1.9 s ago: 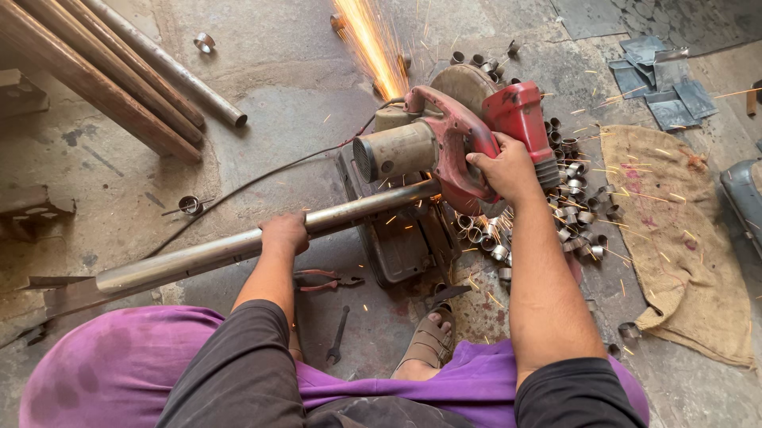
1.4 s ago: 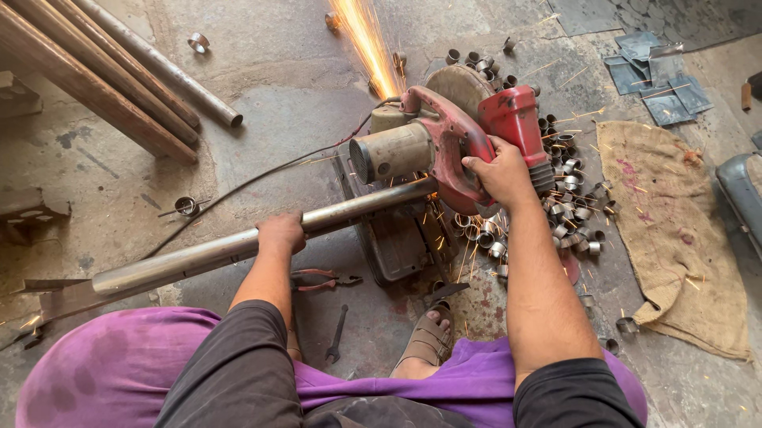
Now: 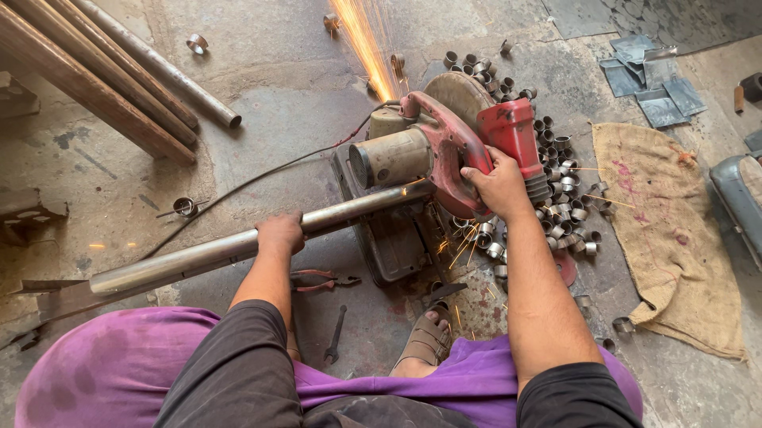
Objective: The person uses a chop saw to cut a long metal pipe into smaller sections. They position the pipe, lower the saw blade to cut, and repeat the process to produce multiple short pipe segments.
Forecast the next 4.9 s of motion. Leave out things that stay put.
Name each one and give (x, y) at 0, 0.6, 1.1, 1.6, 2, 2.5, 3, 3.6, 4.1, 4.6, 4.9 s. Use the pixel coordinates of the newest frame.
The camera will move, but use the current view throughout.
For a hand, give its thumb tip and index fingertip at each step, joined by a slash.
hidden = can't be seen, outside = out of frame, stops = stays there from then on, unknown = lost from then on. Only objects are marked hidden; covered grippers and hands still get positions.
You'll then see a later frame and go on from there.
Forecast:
long shiny steel pipe: (260, 240) (260, 238) (256, 230) (272, 219) (283, 224) (276, 226) (276, 227) (269, 225) stops
red chop saw: (437, 155) (442, 158) (446, 102) (442, 92) (439, 94) (434, 97) (437, 104) (437, 117) stops
left hand: (305, 239)/(297, 218) (294, 236)/(297, 218) (294, 228)/(290, 203) (308, 221)/(309, 195) (312, 230)/(317, 208) (312, 228)/(312, 202) (316, 227)/(303, 212) stops
right hand: (463, 171)/(468, 154) (467, 177)/(472, 156) (458, 60)/(464, 61) (453, 40)/(466, 45) (453, 47)/(461, 48) (450, 54)/(458, 51) (455, 72)/(458, 69) (459, 100)/(460, 95) (458, 106)/(459, 103) stops

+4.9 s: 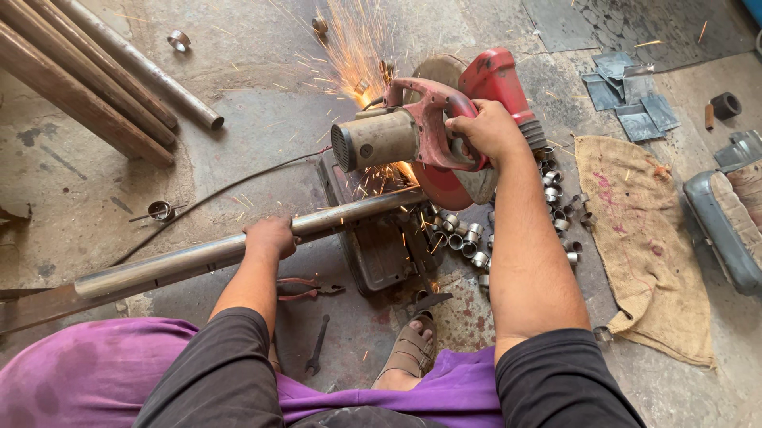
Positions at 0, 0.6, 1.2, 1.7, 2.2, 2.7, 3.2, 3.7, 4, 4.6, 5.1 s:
red chop saw: (427, 138) (427, 139) (427, 141) (427, 145) (427, 148) (425, 151) (425, 154) (425, 159) stops
right hand: (449, 124)/(451, 123) (450, 128)/(454, 126) (450, 133)/(455, 131) (451, 141)/(455, 135) (451, 148)/(454, 137) (452, 155)/(455, 143) (453, 164)/(457, 149) (452, 172)/(456, 157) (451, 176)/(456, 160) (451, 182)/(456, 164) (451, 183)/(455, 165)

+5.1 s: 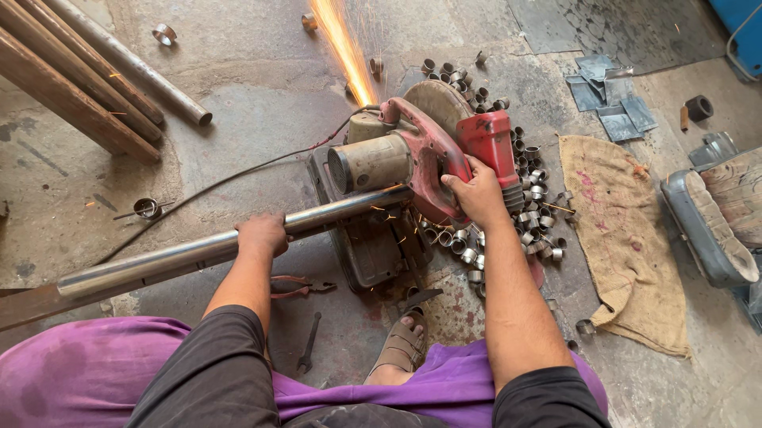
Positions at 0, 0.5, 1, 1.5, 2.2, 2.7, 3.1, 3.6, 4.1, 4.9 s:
long shiny steel pipe: (235, 240) (233, 235) (241, 229) (246, 231) (258, 233) (257, 229) stops
red chop saw: (416, 158) (417, 156) (424, 109) (421, 109) (418, 109) (418, 112) (417, 123) (418, 129) stops
left hand: (292, 240)/(280, 221) (287, 237)/(279, 218) (268, 237)/(261, 216) (272, 237)/(265, 217) (283, 242)/(277, 220) stops
right hand: (443, 178)/(448, 160) (442, 183)/(449, 162) (441, 71)/(446, 70) (435, 58)/(440, 61) (435, 64)/(439, 65) (434, 73)/(437, 73) (440, 99)/(442, 100) (439, 114)/(442, 115) stops

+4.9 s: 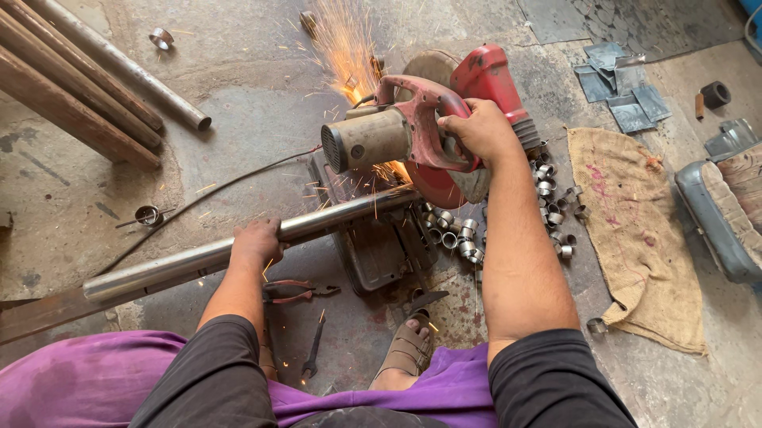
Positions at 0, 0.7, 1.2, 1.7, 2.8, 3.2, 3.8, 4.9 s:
red chop saw: (419, 137) (417, 139) (416, 140) (416, 142) (417, 148) (417, 150) (417, 153) (419, 158)
right hand: (441, 123)/(446, 123) (440, 127)/(446, 127) (440, 133)/(445, 130) (440, 139)/(444, 132) (443, 155)/(448, 143) (443, 160)/(448, 145) (444, 167)/(448, 151) (447, 176)/(451, 160)

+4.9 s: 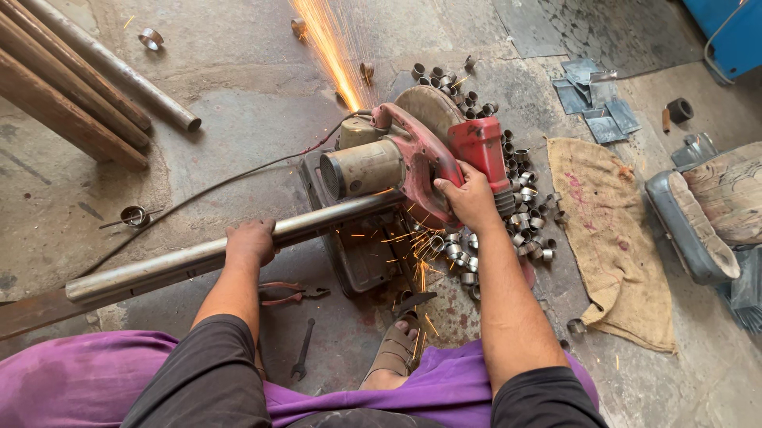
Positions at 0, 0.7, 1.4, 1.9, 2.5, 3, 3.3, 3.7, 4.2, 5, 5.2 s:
long shiny steel pipe: (235, 243) (240, 242) (248, 226) (262, 228) (258, 233) (258, 238) (257, 235) stops
red chop saw: (410, 164) (415, 136) (408, 115) (406, 113) (404, 112) (401, 121) (404, 124) (404, 131) (405, 138) stops
left hand: (274, 248)/(269, 228) (266, 249)/(262, 229) (276, 231)/(274, 208) (281, 233)/(288, 212) (283, 241)/(278, 216) (286, 244)/(278, 222) (282, 243)/(272, 226) stops
right hand: (437, 182)/(440, 167) (439, 119)/(437, 116) (422, 74)/(427, 74) (418, 66)/(423, 70) (418, 67)/(426, 67) (415, 78)/(420, 78) (425, 93)/(425, 91) (428, 107)/(428, 105) (429, 125)/(429, 121) (433, 126)/(434, 124) (433, 128)/(435, 125)

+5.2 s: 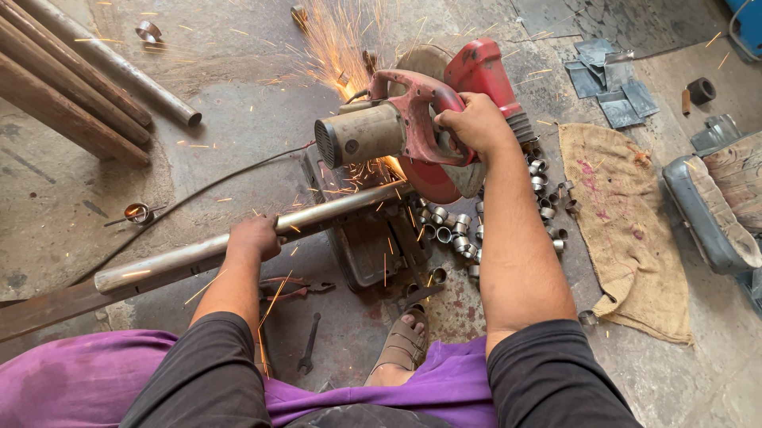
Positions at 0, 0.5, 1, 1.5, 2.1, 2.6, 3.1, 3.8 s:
red chop saw: (412, 133) (412, 136) (412, 137) (411, 139) (412, 142) (412, 148) (411, 152) (411, 155)
right hand: (439, 121)/(441, 118) (439, 124)/(442, 120) (440, 130)/(442, 126) (439, 138)/(440, 129) (440, 148)/(441, 136) (439, 157)/(441, 144) (438, 165)/(441, 151) (437, 172)/(440, 157)

